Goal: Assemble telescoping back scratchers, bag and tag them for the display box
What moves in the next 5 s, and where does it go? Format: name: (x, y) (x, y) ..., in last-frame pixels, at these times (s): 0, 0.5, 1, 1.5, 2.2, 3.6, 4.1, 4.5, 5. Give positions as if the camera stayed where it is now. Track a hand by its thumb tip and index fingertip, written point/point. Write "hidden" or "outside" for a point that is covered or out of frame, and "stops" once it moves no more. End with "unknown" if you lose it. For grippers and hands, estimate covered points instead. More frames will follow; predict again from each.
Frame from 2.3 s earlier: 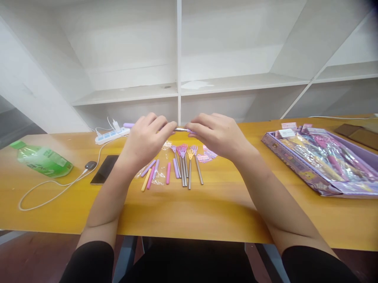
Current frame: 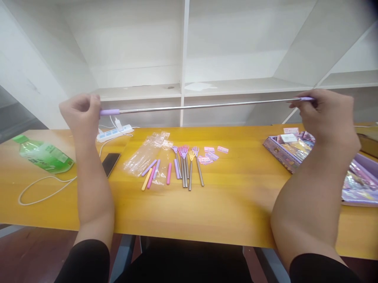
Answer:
purple telescoping back scratcher: (198, 106) (179, 128) (180, 126) (181, 128) (187, 102) (207, 88) (205, 89) (206, 90) (190, 104)
left hand: (104, 92)/(101, 112) (160, 118)/(153, 133) (172, 126)/(157, 130) (175, 131)/(171, 132) (132, 108)/(127, 109) (112, 101)/(94, 103) (112, 103)/(94, 107) (119, 104)/(103, 105) (162, 114)/(148, 112)
right hand: (299, 110)/(287, 102) (204, 130)/(195, 131) (202, 128)/(199, 131) (195, 130)/(196, 133) (263, 102)/(248, 104) (326, 89)/(324, 75) unknown

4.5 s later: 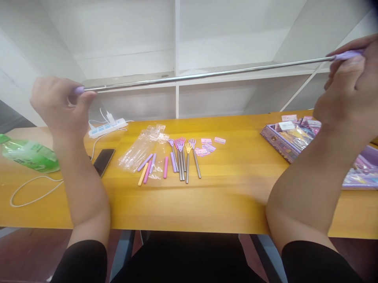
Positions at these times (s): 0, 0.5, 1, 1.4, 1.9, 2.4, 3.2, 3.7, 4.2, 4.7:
purple telescoping back scratcher: (200, 75) (182, 92) (170, 115) (166, 115) (166, 117) (169, 97) (205, 80) (204, 68) (189, 73) (191, 76)
left hand: (100, 95)/(84, 97) (150, 104)/(136, 103) (172, 118)/(160, 115) (170, 121)/(157, 119) (169, 121)/(155, 120) (138, 105)/(120, 105) (94, 96)/(77, 99) (85, 97)/(72, 94) (59, 87)/(59, 94) (103, 92)/(94, 92)

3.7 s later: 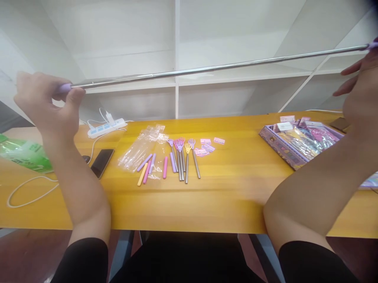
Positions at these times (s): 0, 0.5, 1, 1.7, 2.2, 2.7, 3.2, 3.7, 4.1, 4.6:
purple telescoping back scratcher: (204, 69) (189, 74) (191, 77) (186, 89) (166, 112) (172, 110) (239, 91) (244, 93) (225, 119) (204, 136)
clear plastic bag: (158, 156) (158, 156) (158, 156) (158, 156) (158, 156) (158, 156) (158, 156) (158, 151) (159, 127) (130, 88)
left hand: (85, 97)/(72, 94) (59, 87)/(59, 94) (103, 92)/(94, 92) (148, 103)/(140, 104) (168, 118)/(155, 113) (167, 118)/(160, 114) unknown

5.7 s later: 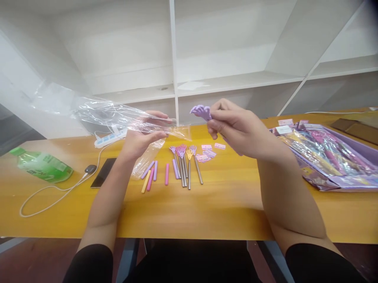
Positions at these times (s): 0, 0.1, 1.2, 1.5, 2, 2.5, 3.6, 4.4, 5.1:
purple telescoping back scratcher: (213, 118) (212, 116) (201, 140) (200, 138) (184, 117) (166, 128) (144, 138) (158, 124) (171, 114)
clear plastic bag: hidden hidden (135, 130) (138, 130) hidden hidden hidden (150, 124) (164, 113)
left hand: (168, 137)/(164, 118) (168, 137)/(164, 118) (186, 148)/(182, 128) (187, 138)/(184, 127) (161, 121)/(153, 106) (178, 137)/(173, 121) (182, 138)/(179, 126) (178, 132)/(176, 131) (184, 140)/(186, 124)
right hand: (207, 123)/(209, 133) (208, 123)/(210, 132) (193, 139)/(195, 140) (191, 140)/(200, 137) (213, 119)/(217, 121) (192, 129)/(200, 127) (192, 130)/(190, 133) (188, 142)/(186, 148) (185, 151)/(189, 146)

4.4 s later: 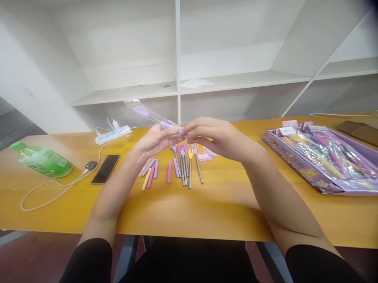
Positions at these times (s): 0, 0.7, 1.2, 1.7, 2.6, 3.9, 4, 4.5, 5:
purple telescoping back scratcher: (161, 121) (174, 112) (181, 106) (184, 97) (183, 96) (158, 166) (157, 162) (162, 164) (162, 161)
clear plastic bag: (156, 119) (170, 107) (178, 98) (182, 87) (181, 86) (157, 156) (157, 155) (163, 157) (164, 154)
left hand: (181, 130)/(179, 129) (186, 139)/(189, 122) (192, 155)/(196, 126) (190, 143)/(193, 123) (189, 145)/(194, 128) (165, 122)/(162, 119) (167, 122)/(166, 120) (182, 128)/(179, 128) (178, 125)/(176, 130)
right hand: (191, 141)/(189, 147) (187, 150)/(191, 145) (188, 150)/(198, 140) (187, 149)/(188, 148) (180, 149)/(184, 156) (164, 201)/(173, 192) (163, 179)/(171, 172) (181, 134)/(180, 133) (198, 127)/(199, 130)

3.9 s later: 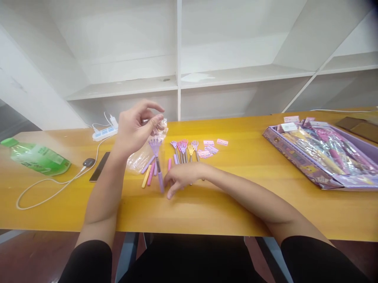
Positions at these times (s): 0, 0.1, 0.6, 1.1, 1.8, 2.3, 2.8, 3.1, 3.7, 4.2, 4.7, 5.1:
purple telescoping back scratcher: (158, 164) (158, 159) (163, 161) (163, 158) (159, 158) (161, 161) (162, 165) (162, 165) (162, 164) (164, 165) (166, 163) (168, 164)
clear plastic bag: (158, 153) (158, 152) (164, 153) (165, 150) (159, 147) (161, 150) (162, 158) (163, 158) (164, 156) (165, 157) (167, 156) (168, 157)
pink paper tag: (222, 142) (222, 142) (222, 142) (222, 142) (223, 143) (204, 118) (180, 123) (176, 129) (169, 139) (170, 142) (171, 133) (171, 132)
left hand: (166, 117)/(163, 114) (168, 116)/(167, 115) (185, 123)/(181, 123) (181, 120)/(177, 125) (167, 115)/(164, 106) (168, 116)/(168, 116) (178, 129)/(177, 127) (176, 125)/(175, 120) (173, 120)/(174, 118) (176, 120)/(175, 117) (177, 139)/(176, 130) (178, 139)/(177, 133)
right hand: (164, 198)/(173, 190) (164, 176)/(171, 169) (183, 129)/(182, 129) (200, 122)/(200, 126) (218, 143)/(221, 139) (202, 112)/(202, 121) (183, 129)/(191, 116) (181, 132)/(185, 125) (178, 140)/(173, 140) (180, 133)/(176, 120) (181, 130)/(172, 131) (178, 132)/(178, 131)

